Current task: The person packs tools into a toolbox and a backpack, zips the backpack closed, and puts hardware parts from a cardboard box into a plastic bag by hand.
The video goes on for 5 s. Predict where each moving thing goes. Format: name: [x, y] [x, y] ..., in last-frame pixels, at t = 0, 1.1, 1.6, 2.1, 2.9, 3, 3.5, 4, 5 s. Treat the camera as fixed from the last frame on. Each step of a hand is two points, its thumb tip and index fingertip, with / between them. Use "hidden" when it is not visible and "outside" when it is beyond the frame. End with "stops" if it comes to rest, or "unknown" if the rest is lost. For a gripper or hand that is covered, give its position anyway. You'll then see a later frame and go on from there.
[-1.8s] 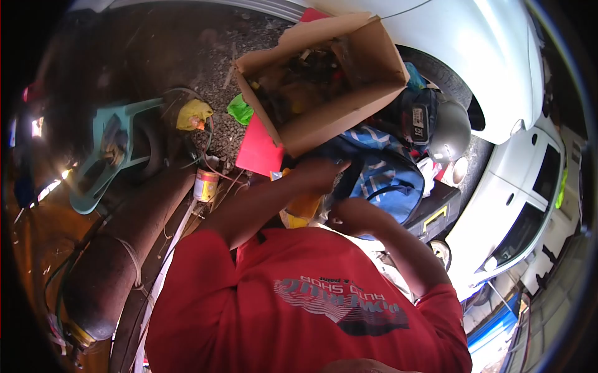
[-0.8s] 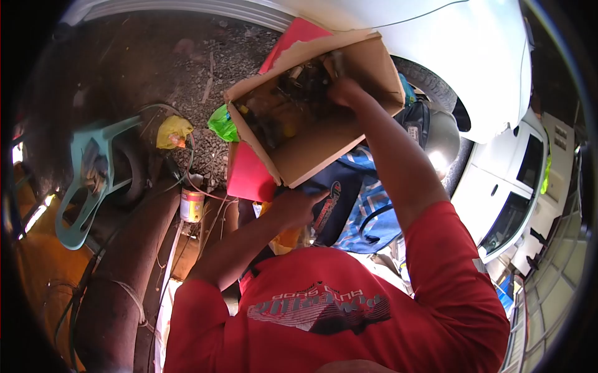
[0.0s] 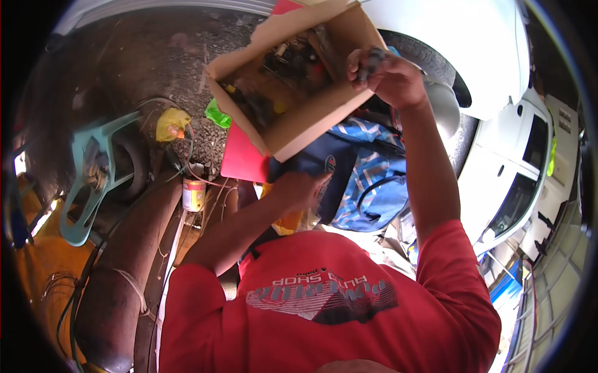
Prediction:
yellow and clear plastic bag: [287, 219] [308, 229] [321, 205] [293, 202] [261, 229] [251, 229] [247, 219] [245, 214] [250, 179]
small dark tool: [370, 65] [341, 222] hidden hidden hidden hidden hidden hidden hidden
left hand: [314, 198]/[328, 173] [336, 221]/[333, 217] [361, 171]/[358, 168] [335, 203]/[337, 201] [285, 206]/[290, 188] [274, 204]/[278, 186] [265, 188]/[268, 178] [261, 184]/[264, 172] [261, 154]/[260, 140]
right hand: [379, 63]/[356, 63] [352, 231]/[344, 225] [349, 231]/[344, 222] [348, 209]/[344, 197] [362, 192]/[359, 177] [366, 169]/[362, 153] [324, 83]/[323, 82] [332, 70]/[326, 62] [313, 53]/[318, 39]

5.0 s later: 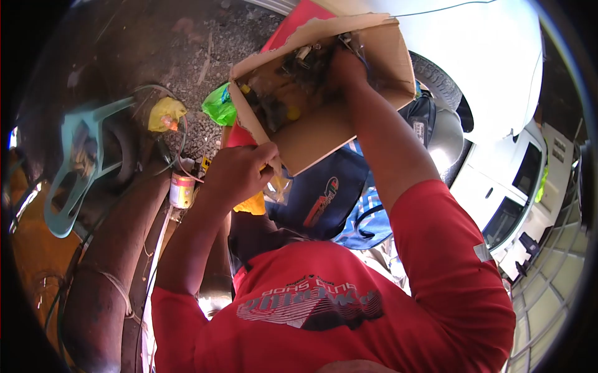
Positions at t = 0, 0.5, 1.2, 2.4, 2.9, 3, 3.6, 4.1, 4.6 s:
yellow and clear plastic bag: [256, 198] [257, 196] [288, 241] [266, 242] [252, 241] [250, 241] [253, 238] [286, 226] [287, 237]
long thin metal tool: hidden hidden hidden hidden hidden hidden [368, 58] [355, 216] hidden
left hand: [269, 171]/[271, 156] [268, 165]/[273, 150] [317, 228]/[335, 214] [291, 217]/[292, 202] [270, 211]/[269, 201] [268, 211]/[267, 202] [276, 207]/[277, 195] [319, 218]/[334, 209] [319, 224]/[324, 214]
right hand: [330, 63]/[337, 48] [324, 74]/[328, 75] [394, 185]/[401, 163] [368, 198]/[363, 192] [294, 79]/[296, 80] [294, 80]/[294, 81] [383, 84]/[389, 93] [378, 219]/[371, 220] [366, 210]/[364, 208]

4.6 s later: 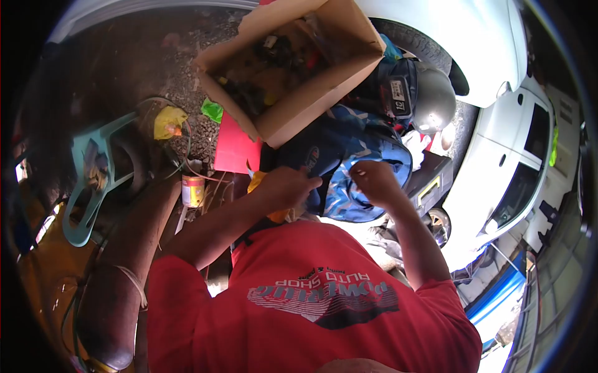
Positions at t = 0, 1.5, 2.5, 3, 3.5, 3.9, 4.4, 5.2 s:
yellow and clear plastic bag: [278, 211] [269, 184] [273, 198] [298, 190] [290, 186] [268, 176] [279, 163] [298, 205]
thin dark metal keys: hidden hidden [305, 70] [316, 109] [315, 103] [318, 81] [315, 77] [354, 149]
long silver bolt: hidden hidden hidden hidden [298, 120] [263, 98] [274, 77] hidden
left hand: [308, 194]/[312, 184] [307, 181]/[308, 179] [308, 188]/[318, 177] [308, 138]/[301, 121] [295, 131]/[300, 118] [262, 122]/[261, 114] [271, 99]/[273, 92] [314, 146]/[310, 148]
right hand: [353, 175]/[352, 173] [280, 70]/[285, 72] [309, 48]/[308, 50] [324, 112]/[319, 108] [330, 93]/[324, 90] [328, 78]/[322, 77] [322, 82]/[317, 79] [361, 144]/[352, 131]

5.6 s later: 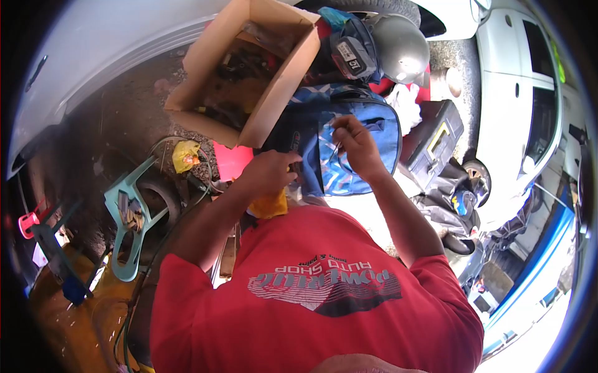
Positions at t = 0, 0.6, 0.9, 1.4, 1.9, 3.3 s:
yellow and clear plastic bag: [271, 203] [273, 204] [271, 204] [257, 204] [257, 164] [332, 202]
thin dark metal keys: [335, 151] [311, 167] hidden hidden hidden hidden
left hand: [300, 173]/[301, 159] [296, 181]/[298, 174] [295, 183]/[299, 177] [288, 183]/[291, 171] [303, 167]/[306, 160] [330, 168]/[325, 157]
right hand: [338, 130]/[333, 129] [309, 164]/[308, 162] [310, 171]/[306, 162] [314, 185]/[314, 186] [313, 181]/[306, 181] [357, 215]/[347, 183]

